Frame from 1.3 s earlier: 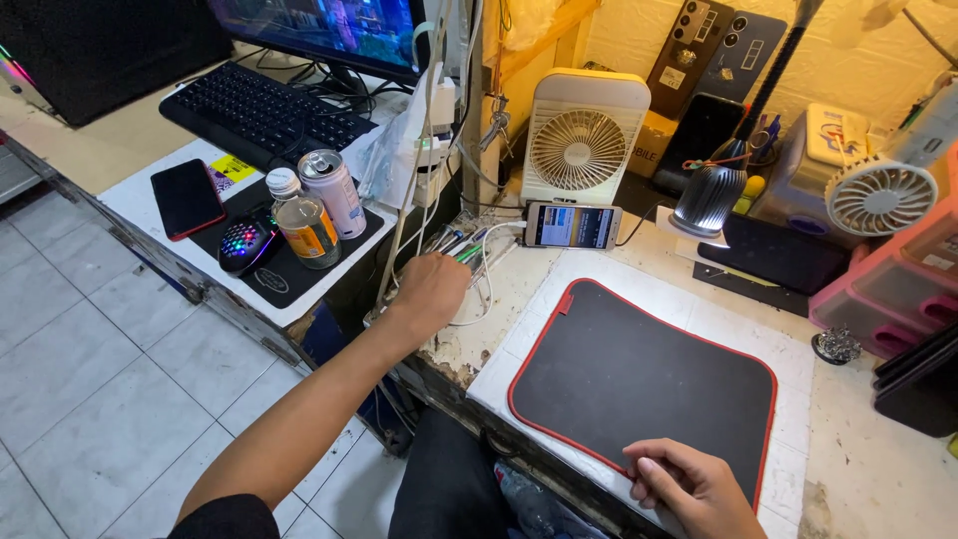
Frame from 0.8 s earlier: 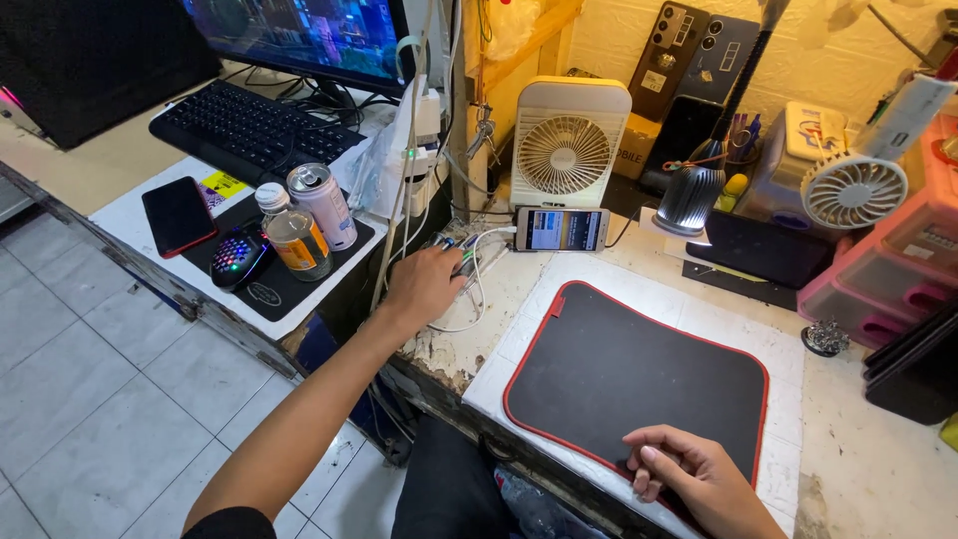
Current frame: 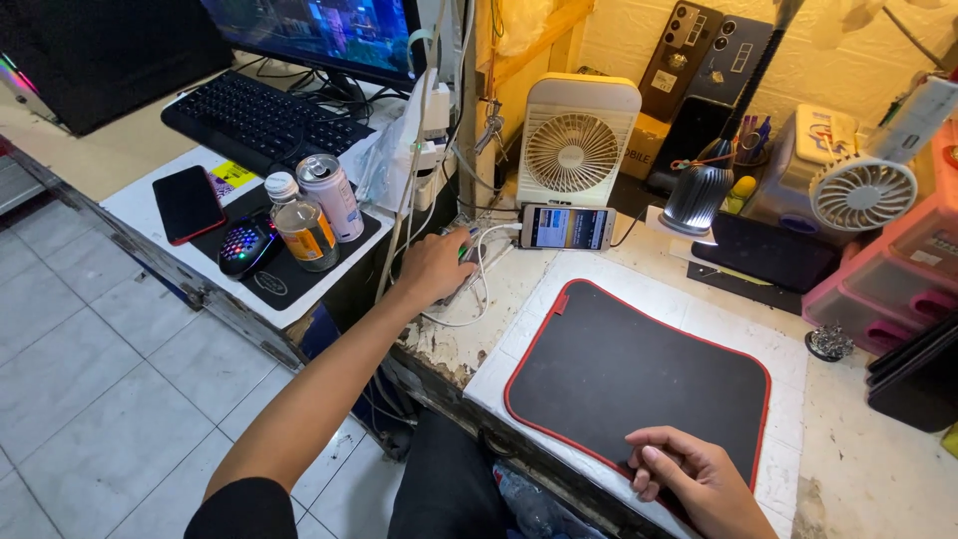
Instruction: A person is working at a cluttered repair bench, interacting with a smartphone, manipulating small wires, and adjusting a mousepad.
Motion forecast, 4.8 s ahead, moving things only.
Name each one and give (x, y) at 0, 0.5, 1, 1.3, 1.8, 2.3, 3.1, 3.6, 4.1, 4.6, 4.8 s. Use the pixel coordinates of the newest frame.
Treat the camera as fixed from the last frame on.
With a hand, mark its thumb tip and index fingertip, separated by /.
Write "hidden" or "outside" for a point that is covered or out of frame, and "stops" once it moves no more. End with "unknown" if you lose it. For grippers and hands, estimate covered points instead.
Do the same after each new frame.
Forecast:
white-handled brush tool: hidden hidden hidden hidden hidden hidden hidden (459, 249) (455, 228) (447, 239) (448, 240)
left hand: (472, 268)/(466, 249) (452, 264)/(461, 268) (461, 272)/(474, 265) (451, 265)/(461, 237) (458, 266)/(453, 254) (450, 269)/(447, 274) (427, 250)/(434, 259) (450, 269)/(430, 271) (434, 263)/(425, 271) (418, 269)/(419, 275) (410, 264)/(420, 273)
right hand: (646, 452)/(622, 448) (646, 451)/(624, 446) (649, 450)/(626, 444) (648, 449)/(625, 445) (649, 450)/(625, 445) (654, 443)/(635, 455) (696, 410)/(676, 454) (685, 415)/(672, 455) stops

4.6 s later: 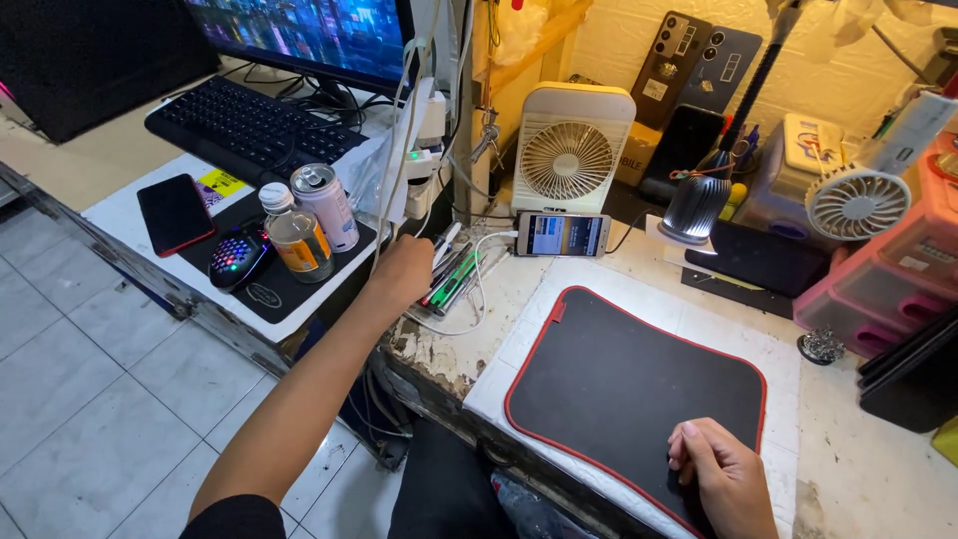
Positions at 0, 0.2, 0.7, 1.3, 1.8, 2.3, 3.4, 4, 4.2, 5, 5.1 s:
green screwdriver: (455, 275) (455, 275) (455, 275) (474, 255) (459, 275) stops
clear plastic bag: (371, 171) (371, 171) (371, 171) (371, 171) (371, 171) (371, 171) (371, 171) (371, 171) (379, 161) (406, 124) (406, 126)
left hand: (415, 276)/(417, 282) (407, 271)/(417, 280) (441, 270)/(444, 279) (472, 280)/(470, 294) (437, 284)/(432, 289) (415, 272)/(422, 283) (425, 274)/(430, 285) (449, 244)/(459, 217) (366, 169)/(386, 141) (393, 181)/(393, 143) (388, 175)/(395, 143)

